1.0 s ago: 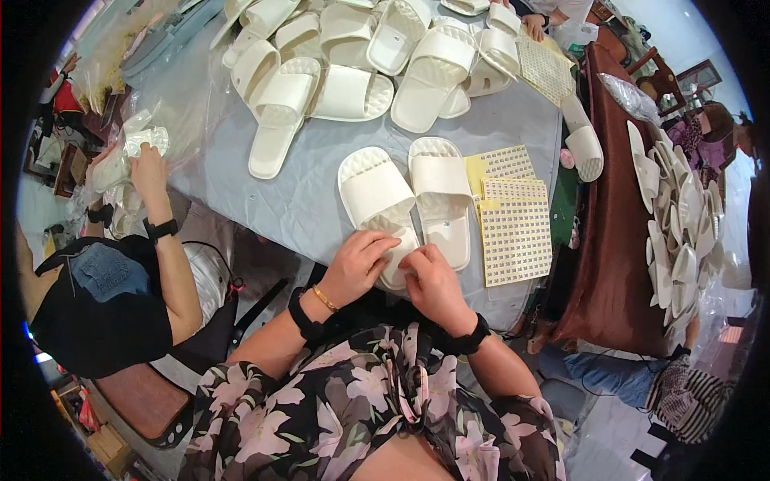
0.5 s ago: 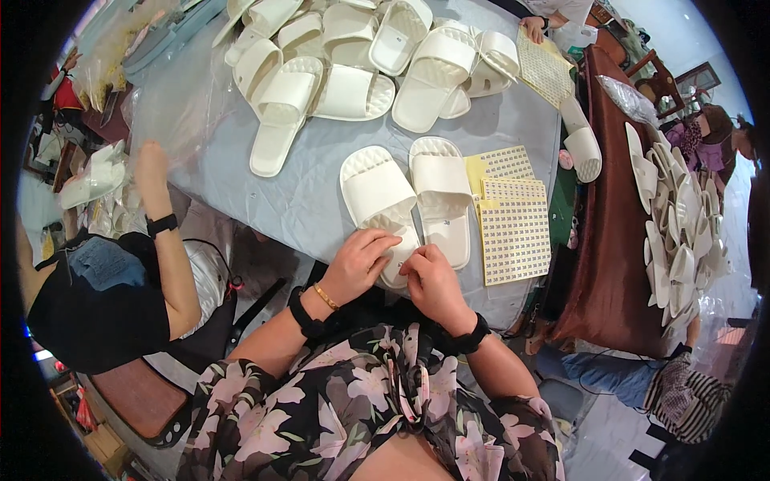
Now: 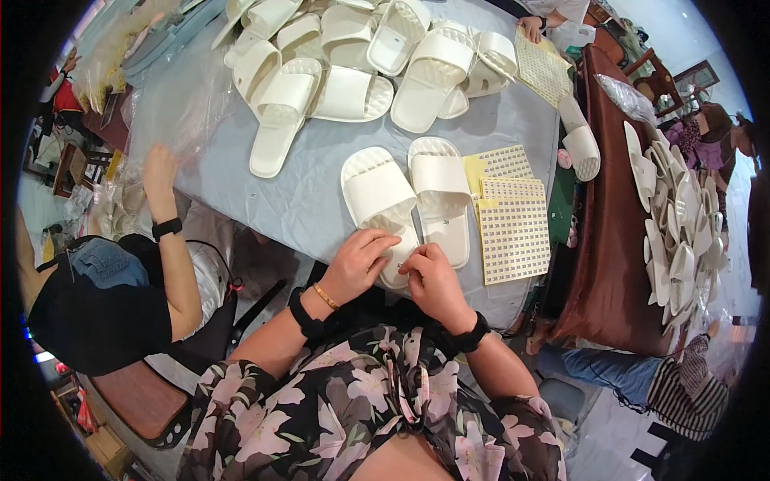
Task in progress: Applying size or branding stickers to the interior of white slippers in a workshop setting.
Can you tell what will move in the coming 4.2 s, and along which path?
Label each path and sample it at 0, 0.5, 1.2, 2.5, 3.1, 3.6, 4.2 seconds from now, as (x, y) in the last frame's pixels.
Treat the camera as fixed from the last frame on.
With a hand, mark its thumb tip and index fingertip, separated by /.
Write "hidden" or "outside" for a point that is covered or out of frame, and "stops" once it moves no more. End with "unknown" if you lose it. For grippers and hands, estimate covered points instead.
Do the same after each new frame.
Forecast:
white slipper: (380, 210) (384, 211) (382, 211) (384, 213) (377, 200) (382, 183) (287, 49)
white slipper: (439, 201) (439, 201) (439, 201) (439, 201) (439, 201) (434, 204) (318, 66)
left hand: (385, 260)/(397, 239) (386, 260)/(398, 240) (386, 260)/(398, 239) (395, 253)/(399, 227) (412, 196)/(396, 199) (418, 187)/(400, 187) (296, 50)/(285, 31)
right hand: (414, 270)/(406, 264) (417, 272)/(409, 268) (416, 271)/(408, 261) (459, 271)/(462, 271) (461, 269)/(465, 269) (462, 269)/(466, 270) (457, 262)/(458, 262)

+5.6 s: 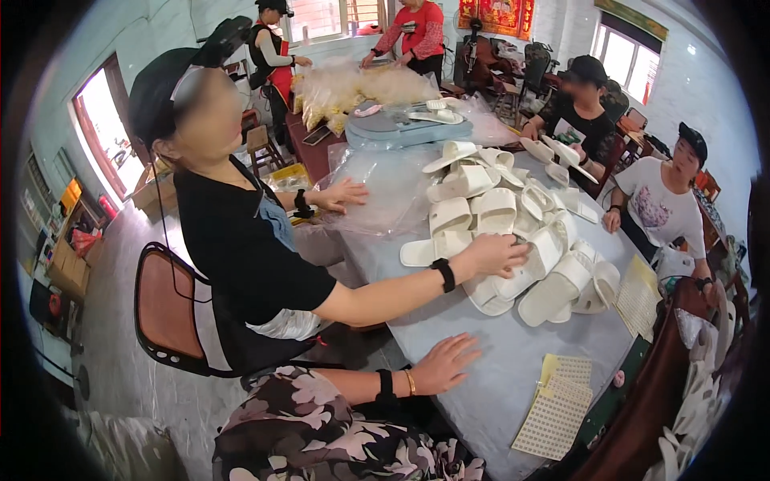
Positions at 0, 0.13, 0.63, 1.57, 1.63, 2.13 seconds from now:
white slipper: hidden hidden (662, 431) (551, 322) (549, 320) (513, 326)
white slipper: hidden hidden (625, 459) (541, 411) (532, 405) (543, 380)
left hand: (462, 374)/(478, 349) (462, 380)/(479, 353) (529, 447)/(566, 412) (511, 346)/(526, 328) (512, 342)/(524, 326) (491, 339)/(501, 328)

